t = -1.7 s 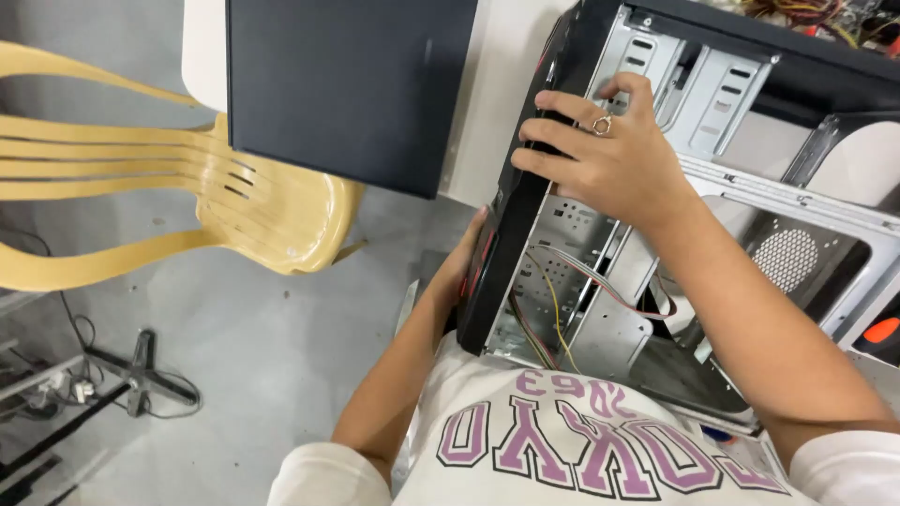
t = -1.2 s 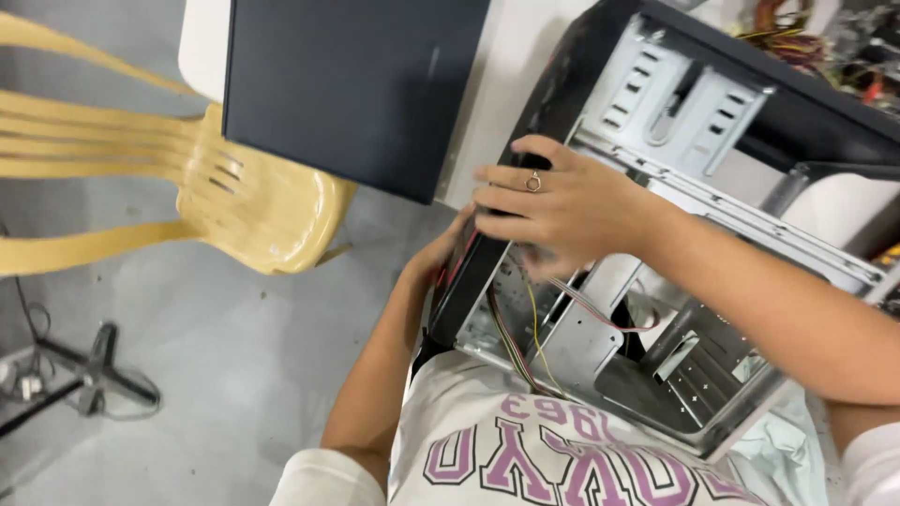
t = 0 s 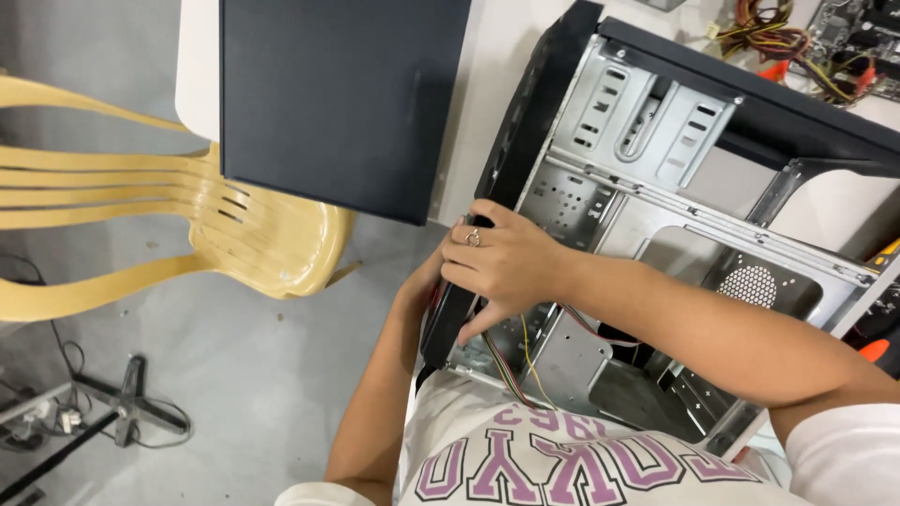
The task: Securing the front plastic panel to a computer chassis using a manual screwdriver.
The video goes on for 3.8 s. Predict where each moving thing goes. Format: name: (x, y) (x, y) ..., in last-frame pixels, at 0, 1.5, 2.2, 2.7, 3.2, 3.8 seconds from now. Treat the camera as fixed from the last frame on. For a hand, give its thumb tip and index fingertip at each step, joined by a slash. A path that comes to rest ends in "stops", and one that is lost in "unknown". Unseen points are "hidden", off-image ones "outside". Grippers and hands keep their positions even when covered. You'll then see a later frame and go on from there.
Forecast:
black and red plastic front panel: (506, 183) outside outside outside outside outside
metal computer chassis: (661, 246) outside outside stops
left hand: (473, 203)/(491, 227) outside/(797, 145) (787, 383)/(761, 257) (752, 480)/(713, 314) (771, 388)/(844, 252) (758, 397)/(821, 259)
right hand: (445, 340)/(457, 274) (810, 375)/(878, 366) outside outside outside outside

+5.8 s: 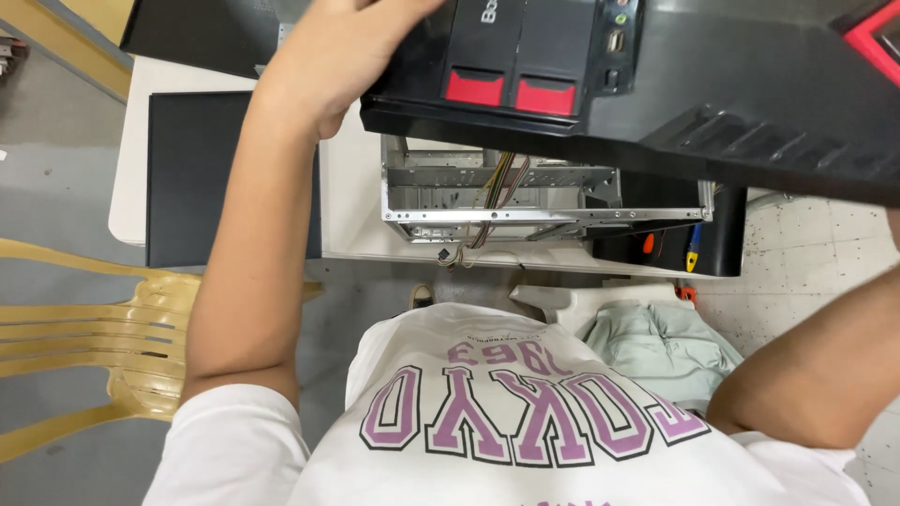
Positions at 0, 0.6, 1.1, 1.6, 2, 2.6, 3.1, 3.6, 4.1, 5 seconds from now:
black and red plastic front panel: (661, 77) (574, 232) (538, 215) (447, 190) (496, 146) (562, 144) (563, 146) (571, 145) (569, 143) (517, 154)
metal computer chassis: (541, 190) (541, 190) (541, 190) (541, 190) (541, 190) (541, 190) (541, 190) (541, 190) (541, 190) (561, 162)
left hand: outside/(434, 6) (541, 14)/(536, 10) (360, 69)/(382, 43) (288, 199)/(287, 184) (321, 100)/(323, 82) (417, 82)/(409, 50) (413, 82)/(385, 55) (402, 85)/(383, 56) (411, 75)/(390, 43) (366, 87)/(360, 55)

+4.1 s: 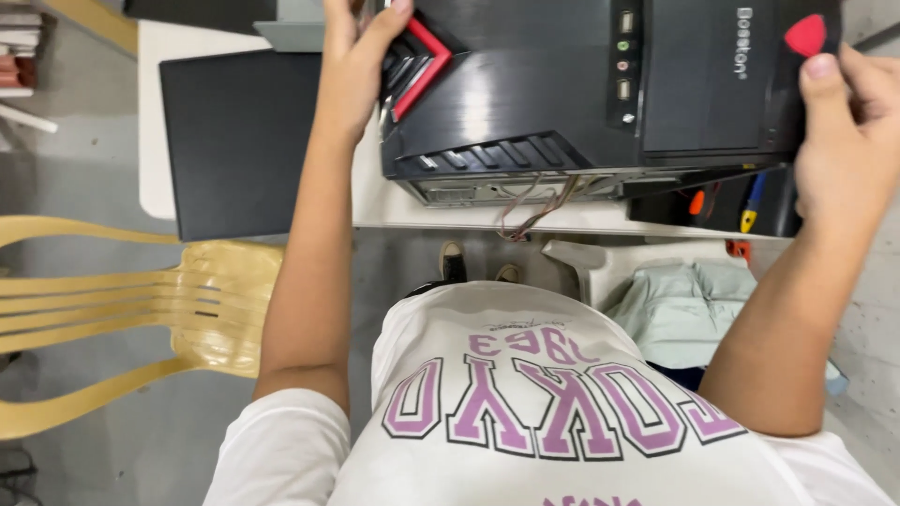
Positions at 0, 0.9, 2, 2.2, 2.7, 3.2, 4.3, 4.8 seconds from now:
black and red plastic front panel: (598, 77) (532, 97) (588, 90) (598, 88) (532, 69) (394, 88) (362, 114) (364, 113)
metal computer chassis: (577, 186) (518, 128) (632, 143) (632, 143) (515, 134) (515, 170) (484, 143) (471, 148)
orange and black screwdriver: (697, 200) (697, 200) (697, 200) (697, 200) (697, 200) (697, 200) (697, 200) (708, 164)
left hand: (401, 7)/outside (349, 27)/outside unknown
right hand: (816, 62)/(820, 41) (769, 142)/(734, 94) (657, 260)/(740, 246) (625, 236)/(727, 207) (608, 205)/(621, 202) (559, 44)/(541, 14) (751, 139)/(761, 130) (698, 186)/(712, 186)

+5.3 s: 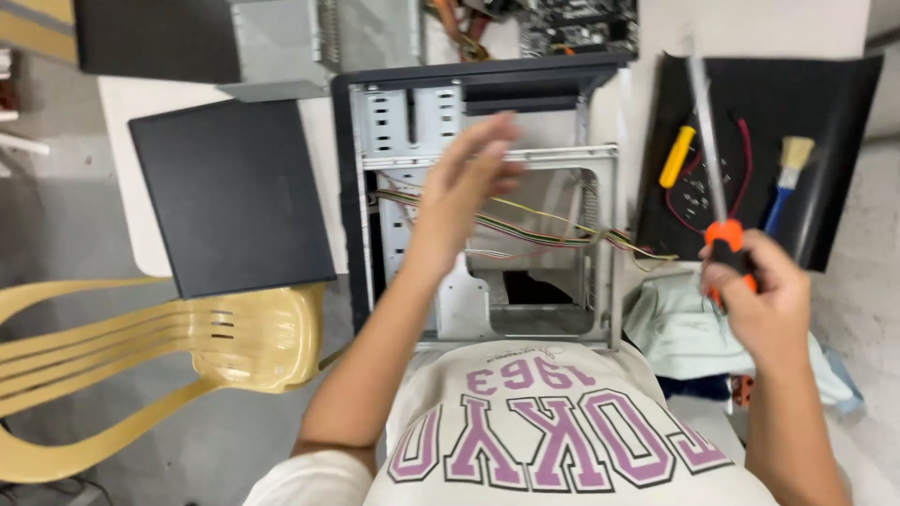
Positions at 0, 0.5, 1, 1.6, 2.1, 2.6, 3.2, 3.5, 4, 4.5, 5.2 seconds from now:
black and red plastic front panel: (350, 204) (350, 204) (350, 204) (360, 201) (373, 209) (374, 206) (373, 205) stops
metal computer chassis: (485, 211) (485, 211) (485, 211) (493, 190) (513, 197) (512, 194) (509, 193) stops
orange and black screwdriver: (721, 218) (566, 242) (547, 234) (529, 159) (515, 102) (504, 98) (502, 99) (503, 98) (502, 98) (502, 97) (494, 100)
small silver screw: hidden (400, 137) (381, 133) (398, 86) (372, 85) (367, 82) (368, 83) (370, 80) (365, 82) stops
left hand: (500, 149)/(509, 119) (380, 137)/(402, 125) (368, 135)/(388, 132) (363, 96)/(286, 63) (360, 101)/(329, 64) (357, 99)/(329, 61) (356, 99)/(329, 60) (357, 100)/(333, 54) (360, 108)/(338, 48) (357, 108)/(362, 76) (353, 109)/(347, 76)
right hand: (714, 270)/(710, 255) (578, 289)/(573, 281) (561, 269)/(559, 256) (547, 183)/(553, 157) (543, 111)/(539, 88) (533, 103)/(525, 83) (530, 106)/(523, 85) (533, 106)/(524, 84) (530, 105)/(522, 84) (528, 105)/(522, 83) (540, 125)/(540, 72)

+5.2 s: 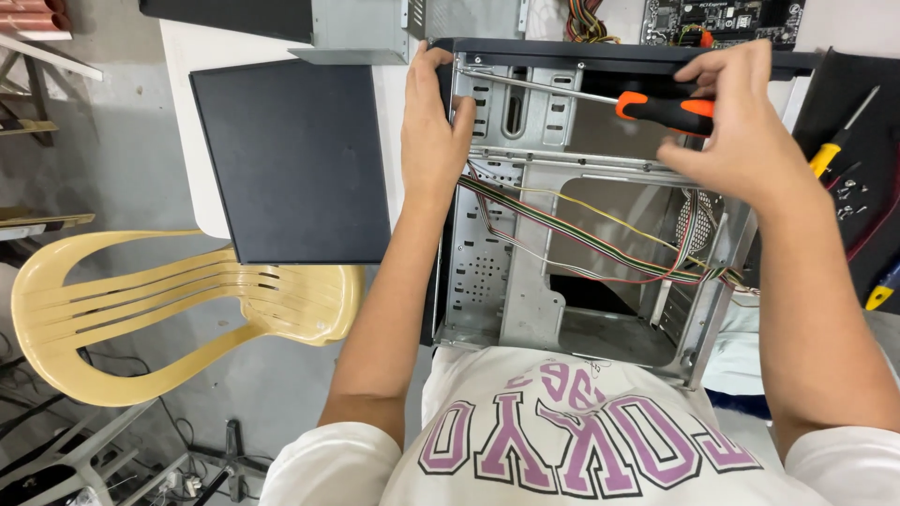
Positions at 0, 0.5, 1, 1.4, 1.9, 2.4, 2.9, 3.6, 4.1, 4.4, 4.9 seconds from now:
orange and black screwdriver: (616, 101) (625, 84) (625, 76) (623, 81) (625, 71) (626, 77) (619, 80) (616, 83) (619, 80) (620, 73) (615, 87)
left hand: (452, 103)/(451, 65) (452, 103)/(447, 56) (451, 100)/(439, 46) (456, 93)/(423, 39) (465, 91)/(422, 38) (452, 92)/(439, 53) (457, 84)/(423, 42) stops
right hand: (675, 144)/(690, 79) (738, 92)/(763, 71) (770, 36)/(724, 85) (730, 102)/(727, 79) (760, 45)/(753, 74) (730, 86)/(729, 65) (737, 54)/(726, 100) (735, 49)/(693, 111) (740, 51)/(737, 90) (734, 59)/(737, 61) (740, 62)/(690, 80)

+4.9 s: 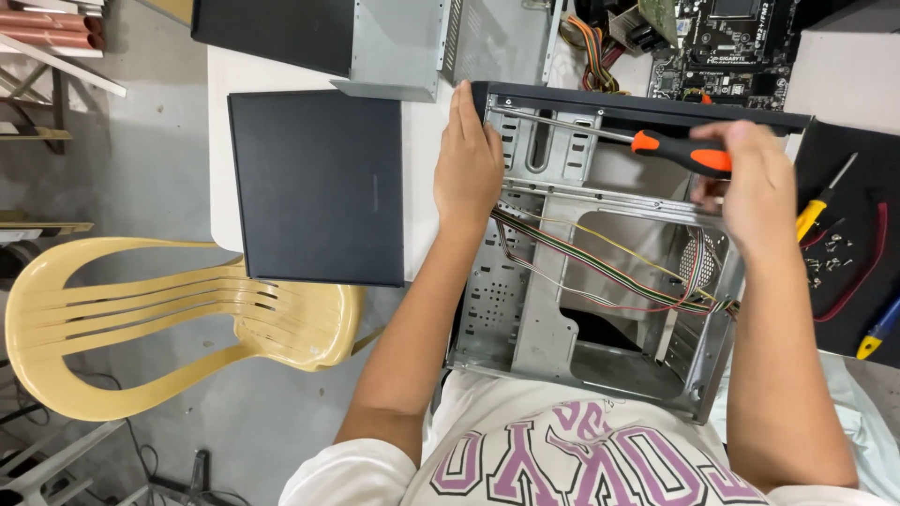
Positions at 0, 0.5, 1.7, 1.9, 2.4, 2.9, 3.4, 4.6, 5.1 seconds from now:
black and red plastic front panel: (468, 236) (464, 238) (468, 241) (469, 239) (467, 235) (469, 234) (463, 242) (466, 218) (466, 218)
metal computer chassis: (615, 250) (610, 251) (614, 250) (613, 251) (617, 243) (618, 245) (616, 238) (565, 220) (565, 220)
orange and black screwdriver: (630, 139) (635, 132) (637, 131) (639, 122) (637, 126) (632, 137) (629, 132) (883, 405) (883, 413)
left hand: (489, 127)/(464, 88) (480, 141)/(461, 91) (481, 145)/(463, 91) (481, 145)/(465, 91) (479, 142)/(463, 90) (476, 143)/(463, 89) (474, 144)/(460, 93) (852, 272)/(857, 274) (827, 254)/(833, 255)
right hand: (741, 126)/(696, 138) (735, 122)/(738, 132) (730, 127)/(716, 126) (724, 139)/(731, 107) (721, 145)/(724, 117) (714, 145)/(699, 145) (702, 157)/(703, 129) (835, 444)/(844, 423) (864, 453)/(855, 429)

